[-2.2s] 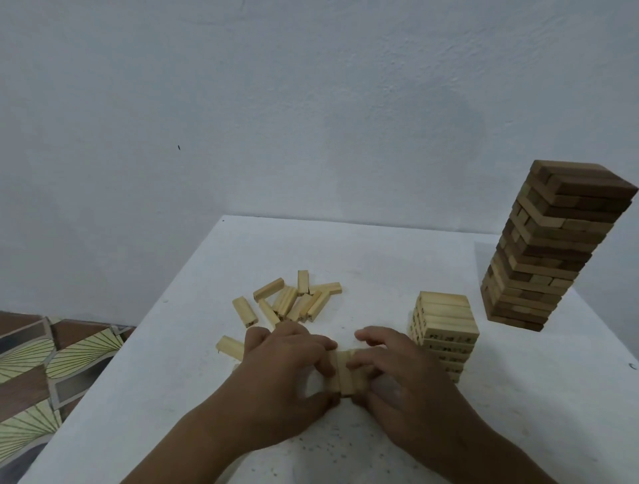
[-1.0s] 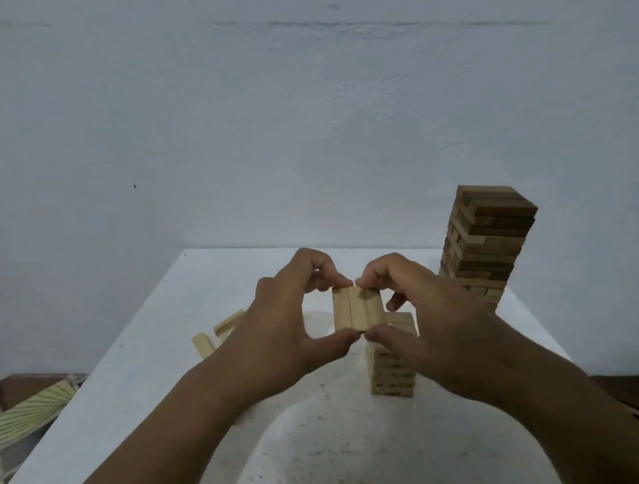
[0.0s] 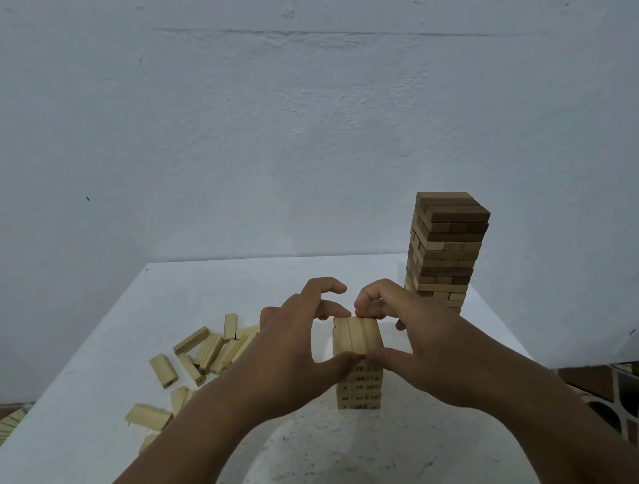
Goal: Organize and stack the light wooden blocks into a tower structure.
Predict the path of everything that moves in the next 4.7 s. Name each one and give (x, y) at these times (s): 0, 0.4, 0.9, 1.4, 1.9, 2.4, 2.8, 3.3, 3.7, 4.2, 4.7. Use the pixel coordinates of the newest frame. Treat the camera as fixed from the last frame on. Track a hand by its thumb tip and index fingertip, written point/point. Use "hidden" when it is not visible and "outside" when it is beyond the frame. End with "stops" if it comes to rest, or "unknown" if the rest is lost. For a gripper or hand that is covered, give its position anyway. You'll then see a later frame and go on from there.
row of three light wooden blocks: hidden hidden hidden (180, 419) (178, 419) (179, 417) (230, 428) (265, 435) stops
left hand: (365, 358)/(349, 288) (361, 357)/(348, 286) (324, 358)/(304, 282) (164, 431)/(176, 401) (170, 461)/(173, 435) (171, 443)/(177, 431) (200, 444)/(210, 441) (247, 436)/(260, 435) (245, 440)/(258, 439) (241, 440)/(257, 438) (243, 443)/(254, 444)
right hand: (354, 358)/(355, 311) (357, 358)/(352, 308) (324, 347)/(323, 296) (197, 406)/(178, 379) (179, 434)/(194, 420) (188, 410)/(190, 399) (239, 432)/(238, 432) (264, 460)/(262, 437) (268, 453)/(268, 458) (262, 464)/(268, 454) (237, 482)/(261, 451)

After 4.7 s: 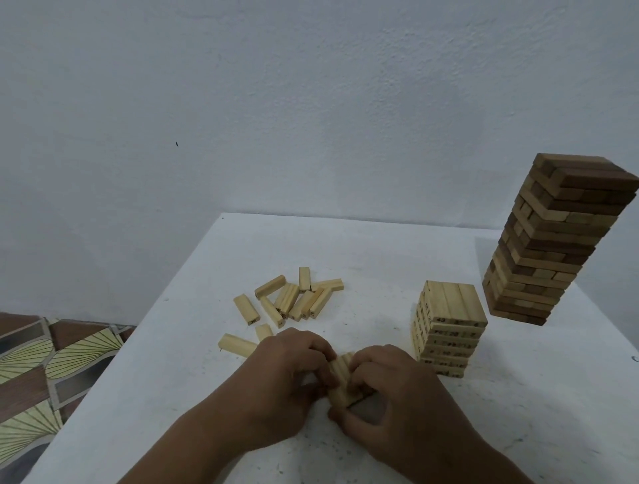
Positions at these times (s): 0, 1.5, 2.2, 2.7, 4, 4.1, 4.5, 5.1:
row of three light wooden blocks: (345, 379) (456, 285) (457, 295) stops
row of three light wooden blocks: hidden hidden hidden hidden (326, 328) (328, 338) (322, 357) (311, 362)
left hand: (326, 384)/(338, 386) (454, 305)/(410, 242) (455, 311)/(420, 251) (454, 313)/(420, 251) (273, 347)/(285, 334) (283, 354)/(293, 340) (296, 373)/(303, 356) (307, 388)/(310, 359)
right hand: (328, 416)/(346, 393) (474, 312)/(508, 261) (487, 322)/(509, 264) (479, 322)/(504, 259) (315, 333)/(312, 328) (311, 342)/(309, 335) (314, 385)/(321, 372) (317, 388)/(317, 375)

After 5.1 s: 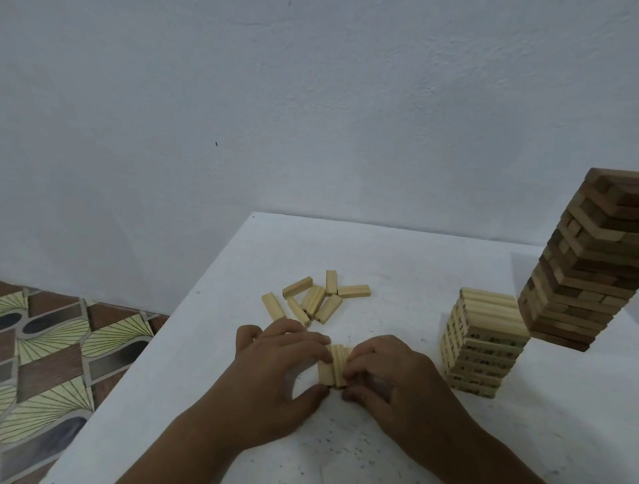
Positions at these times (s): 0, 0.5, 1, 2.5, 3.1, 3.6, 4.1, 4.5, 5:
row of three light wooden blocks: (335, 365) (333, 364) (337, 365) (497, 304) stops
light wooden block: (282, 340) (282, 340) (282, 340) (282, 340) (282, 340) (272, 343) (264, 346) (262, 350) (254, 345)
light wooden block: (299, 311) (299, 311) (299, 311) (299, 311) (299, 311) (299, 311) (299, 311) (279, 341) (274, 331)
left hand: (331, 391)/(334, 363) (332, 391)/(333, 365) (336, 395)/(332, 362) (500, 326)/(492, 256) (494, 323)/(471, 231) (322, 295)/(330, 260) (259, 342)/(277, 337) (249, 342)/(269, 347) (242, 338)/(265, 309)
right hand: (341, 392)/(341, 379) (337, 388)/(335, 372) (336, 377)/(332, 348) (500, 326)/(518, 271) (500, 331)/(522, 251) (349, 297)/(343, 268) (294, 335)/(294, 321) (276, 358)/(275, 348) (246, 362)/(253, 336)

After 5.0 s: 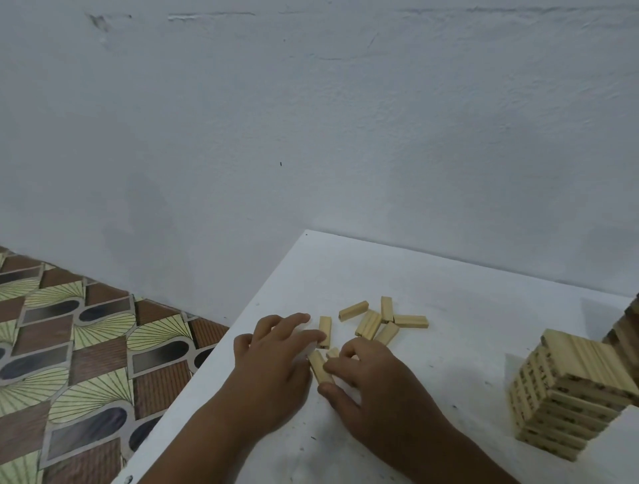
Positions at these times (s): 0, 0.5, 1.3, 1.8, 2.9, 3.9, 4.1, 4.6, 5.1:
light wooden block: (321, 367) (384, 385) (428, 419) (425, 417) (414, 418) (534, 313) (587, 322) (580, 349) (576, 352)
light wooden block: (324, 331) (351, 372) (403, 417) (403, 414) (406, 433) (526, 332) (580, 340) (578, 364) (578, 368)
light wooden block: (333, 354) (391, 374) (417, 393) (434, 407) (414, 402) (525, 296) (577, 305) (575, 333) (574, 336)
left hand: (304, 357)/(326, 331) (360, 391)/(353, 380) (432, 452)/(418, 418) (429, 449)/(417, 421) (391, 438)/(400, 417) (524, 337)/(490, 277) (593, 345)/(554, 278) (591, 364)/(561, 303) (594, 375)/(568, 299)
right hand: (313, 384)/(316, 357) (383, 395)/(387, 389) (434, 445)/(422, 434) (434, 448)/(424, 439) (424, 455)/(432, 412) (558, 347)/(617, 294) (617, 357)/outside (627, 376)/outside (616, 385)/outside

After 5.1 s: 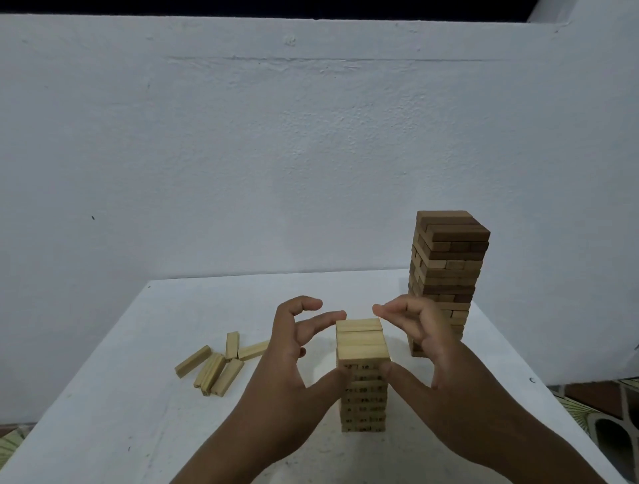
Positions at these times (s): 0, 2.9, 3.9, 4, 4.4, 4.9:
left hand: (357, 360)/(329, 301) (307, 335)/(351, 335) (309, 325)/(366, 349) (310, 326)/(365, 348) (310, 327)/(364, 343) (305, 330)/(352, 328)
right hand: (372, 362)/(380, 306) (381, 288)/(333, 279) (370, 442)/(340, 429) (371, 440)/(341, 426) (372, 437)/(343, 426) (405, 353)/(387, 354)

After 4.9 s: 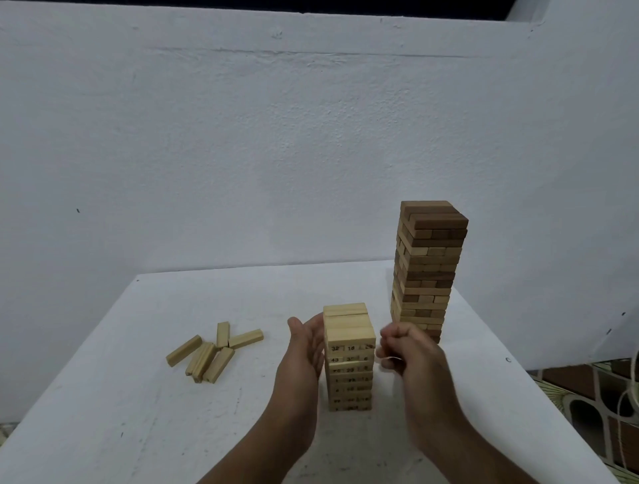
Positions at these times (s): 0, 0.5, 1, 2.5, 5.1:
left hand: (294, 316)/(339, 314) (312, 324)/(356, 321) (308, 318)/(352, 316) (341, 389)/(328, 315) (314, 312)/(314, 284)
right hand: (389, 336)/(373, 337) (388, 321)/(331, 323) (392, 320)/(334, 317) (359, 381)/(368, 310) (372, 328)/(375, 284)

